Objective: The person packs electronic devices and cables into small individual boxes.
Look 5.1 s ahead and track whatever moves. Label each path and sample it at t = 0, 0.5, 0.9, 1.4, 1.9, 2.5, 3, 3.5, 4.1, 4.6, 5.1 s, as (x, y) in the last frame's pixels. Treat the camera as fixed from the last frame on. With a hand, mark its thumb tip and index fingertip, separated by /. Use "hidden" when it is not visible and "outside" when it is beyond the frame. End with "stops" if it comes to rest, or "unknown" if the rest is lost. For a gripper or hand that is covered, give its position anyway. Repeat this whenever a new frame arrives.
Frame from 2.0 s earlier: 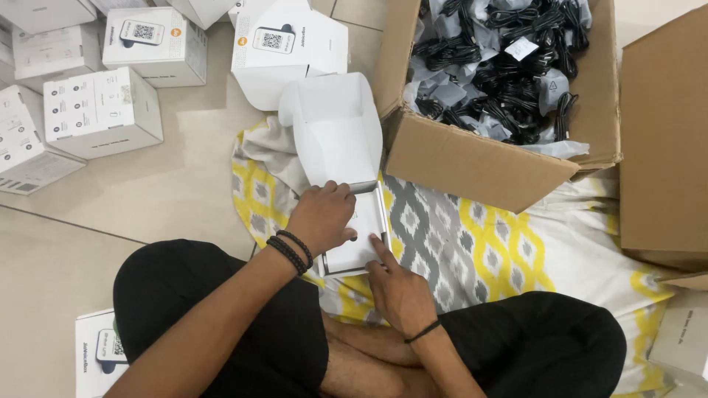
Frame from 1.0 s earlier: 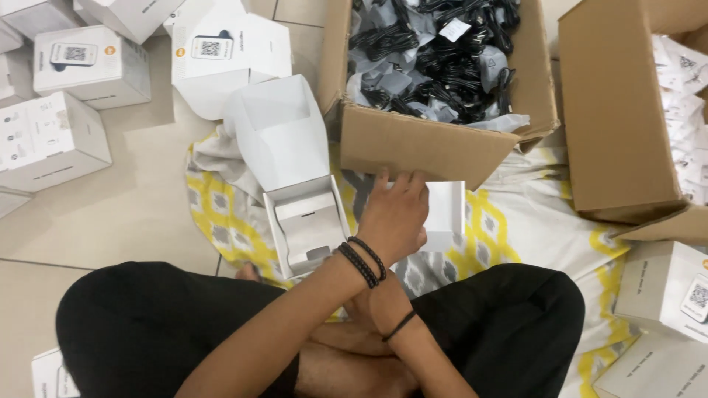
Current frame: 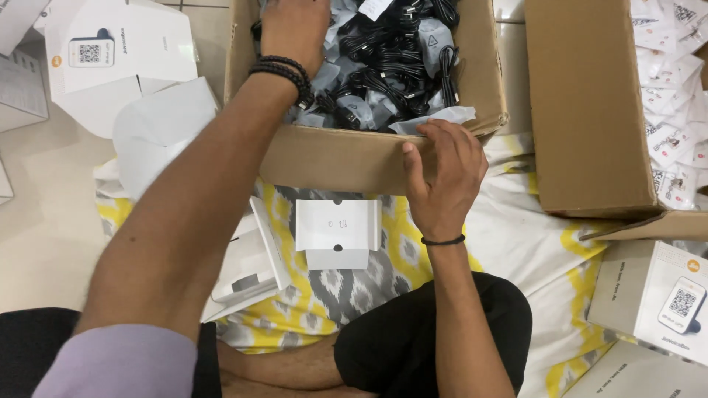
white product box with QR picture: (241, 256) (241, 256) (241, 256) (241, 256) (241, 256) (241, 256) (241, 256) (241, 256) (221, 237) (234, 226) (228, 227)
coiled black cable: hidden (406, 107) (441, 106) (420, 118) (109, 301) (11, 319) stops
adapter in translucent wrap: hidden hidden (332, 31) (307, 39) (87, 257) (196, 287) (196, 304) (198, 300) (216, 255) (222, 237) (218, 235)
left hand: (313, 27)/(318, 4) (406, 106)/(410, 72) (332, 49)/(309, 44) (281, 27)/(281, 33) (52, 276)/(72, 248) (166, 320)/(152, 274) (173, 322)/(160, 280) (195, 270)/(204, 276) (202, 278)/(189, 242) (216, 284)/(203, 247) (218, 281)/(200, 241)
right hand: (405, 144)/(421, 128) (390, 148)/(425, 113) (417, 134)/(419, 139) (412, 138)/(415, 136) (227, 265)/(222, 246) (216, 293)/(226, 272) (208, 321)/(214, 292) (212, 328)/(227, 258) (230, 246)/(243, 246) (231, 224)/(248, 212) (226, 223)/(241, 216)

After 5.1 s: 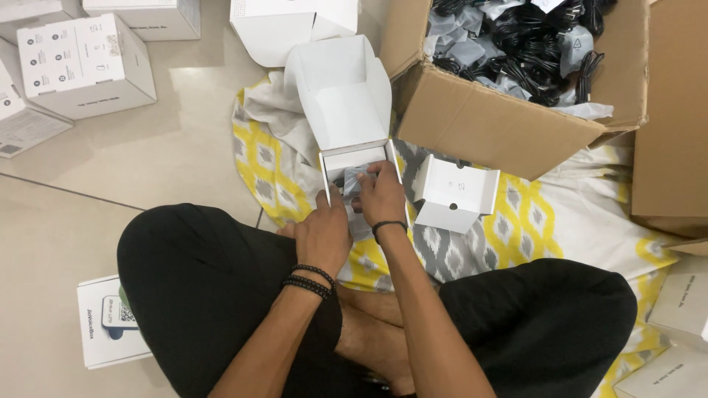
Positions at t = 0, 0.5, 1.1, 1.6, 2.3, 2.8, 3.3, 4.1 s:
white cardboard insert: (456, 192) (456, 192) (456, 192) (485, 194) (370, 191) (367, 186) (376, 185) (360, 183)
left hand: (338, 226)/(330, 187) (346, 219)/(335, 185) (371, 214)/(368, 180) (463, 228)/(442, 181) (339, 229)/(337, 194) (350, 215)/(330, 180) (394, 201)/(390, 157) (394, 202)/(395, 162)
right hand: (360, 175)/(370, 172) (356, 182)/(367, 161) (399, 194)/(397, 179) (504, 216)/(530, 193) (409, 193)/(413, 168) (395, 197)/(407, 159) (393, 212)/(410, 174) (395, 212)/(403, 182)

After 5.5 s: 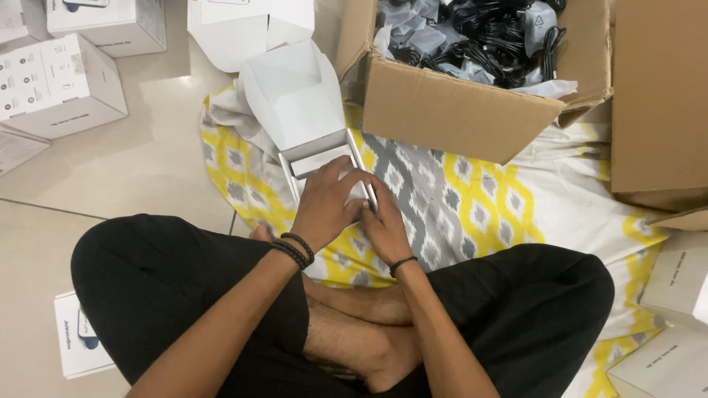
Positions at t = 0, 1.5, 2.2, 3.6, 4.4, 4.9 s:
white product box with QR picture: (325, 171) (325, 161) (341, 183) (351, 208) (351, 187) (499, 229)
left hand: (361, 202)/(364, 177) (219, 133)/(266, 130) (277, 162)/(292, 148) (256, 186)/(301, 161) (306, 199)/(309, 164) (485, 245)/(459, 174)
right hand: (365, 211)/(372, 176) (402, 110)/(362, 111) (394, 143)/(368, 140) (419, 191)/(392, 169) (388, 183)/(384, 159) (543, 273)/(574, 206)

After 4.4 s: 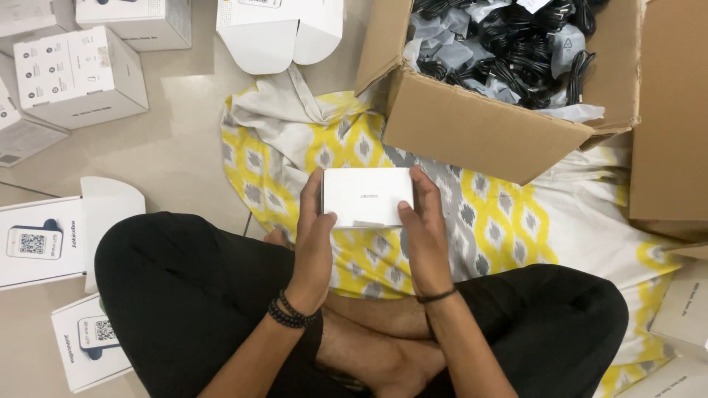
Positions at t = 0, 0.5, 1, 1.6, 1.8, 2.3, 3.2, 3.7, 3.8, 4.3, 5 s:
white product box with QR picture: (367, 198) (506, 248) outside (686, 318) stops
white product box with QR picture: (88, 343) (88, 343) (88, 343) (88, 343) (88, 343) (113, 331) (192, 190) (357, 193) (357, 218) (368, 191) (345, 188)
left hand: (327, 211)/(330, 176) (511, 275)/(488, 199) outside (497, 249)/(515, 213) (219, 277)/(207, 237) (106, 373)/(95, 371) (209, 295)/(84, 237) (318, 215)/(313, 201) (329, 230)/(320, 194) (347, 203)/(325, 158) (361, 249)/(367, 227)
right hand: (411, 201)/(406, 175) (568, 306)/(600, 239) outside (497, 254)/(537, 197) (198, 316)/(207, 234) (111, 372)/(64, 329) (165, 251)/(243, 128) (357, 264)/(363, 211) (373, 247)/(397, 192) (394, 220)/(396, 212) (382, 257)/(382, 232)

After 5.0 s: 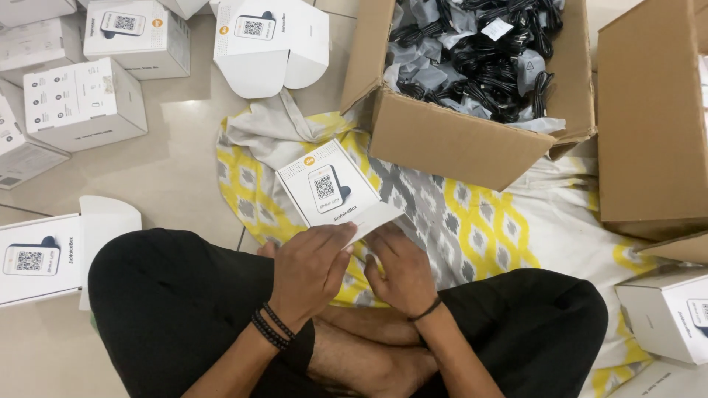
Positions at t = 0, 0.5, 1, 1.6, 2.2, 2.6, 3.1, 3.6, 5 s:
white product box with QR picture: (332, 193) (333, 194) (334, 203) (334, 205) (340, 216) (326, 195) (334, 203) stops
white cardboard insert: hidden hidden (334, 204) (339, 211) (343, 153) (443, 183) (428, 215) (425, 207) (425, 207)
left hand: (347, 247)/(353, 226) (344, 230)/(350, 217) (294, 125)/(299, 132) (330, 210)/(328, 184) (328, 175)/(318, 128) (423, 202)/(427, 162) (465, 169)/(468, 153) (474, 94)/(486, 92) (453, 74)/(458, 71)
right hand: (369, 258)/(369, 234) (356, 242)/(360, 226) (351, 253)/(354, 237) (348, 258)/(350, 251) (334, 260)/(350, 243) (337, 261)/(348, 236) (474, 188)/(475, 173) (534, 103)/(532, 99) (552, 88)/(545, 87)

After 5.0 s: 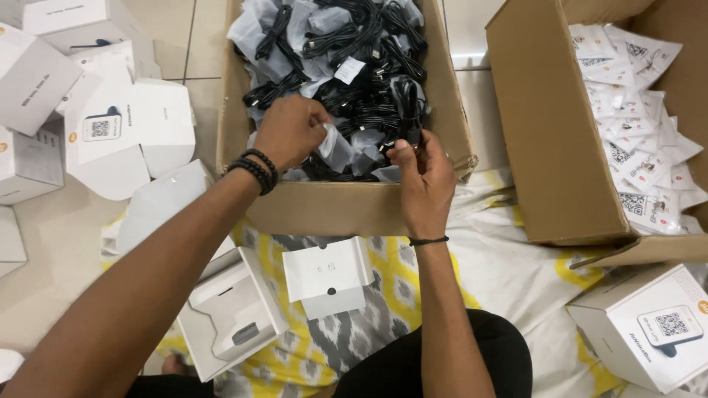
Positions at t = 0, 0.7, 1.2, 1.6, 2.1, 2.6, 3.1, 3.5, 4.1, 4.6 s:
white product box with QR picture: (229, 310) (229, 310) (229, 310) (229, 310) (229, 310) (222, 300) (231, 299) (219, 306) (209, 320) (209, 320)
white cardboard insert: (327, 276) (327, 276) (327, 276) (327, 276) (327, 276) (327, 276) (327, 276) (327, 276) (332, 282) (220, 327)
coiled black cable: (408, 116) (205, 317) hidden hidden hidden hidden hidden hidden (215, 337) hidden
adapter in translucent wrap: (335, 147) (120, 296) (213, 314) (196, 336) (215, 327) (228, 307) (238, 293) (225, 298) (213, 330) hidden
left hand: (318, 131)/(325, 125) (108, 294)/(119, 275) (212, 325)/(207, 289) (181, 326)/(181, 301) (205, 317)/(210, 308) (205, 328)/(193, 299) (214, 334)/(200, 291) (204, 345)/(184, 301) (297, 341)/(289, 306) outside/(154, 371)
right hand: (402, 140)/(404, 133) (219, 327)/(208, 291) (239, 317)/(250, 291) (230, 347)/(232, 309) (226, 334)/(229, 313) (237, 299)/(251, 308) (244, 280)/(254, 284) (238, 301)/(243, 281) (357, 293)/(371, 264) (244, 337)/(243, 306)

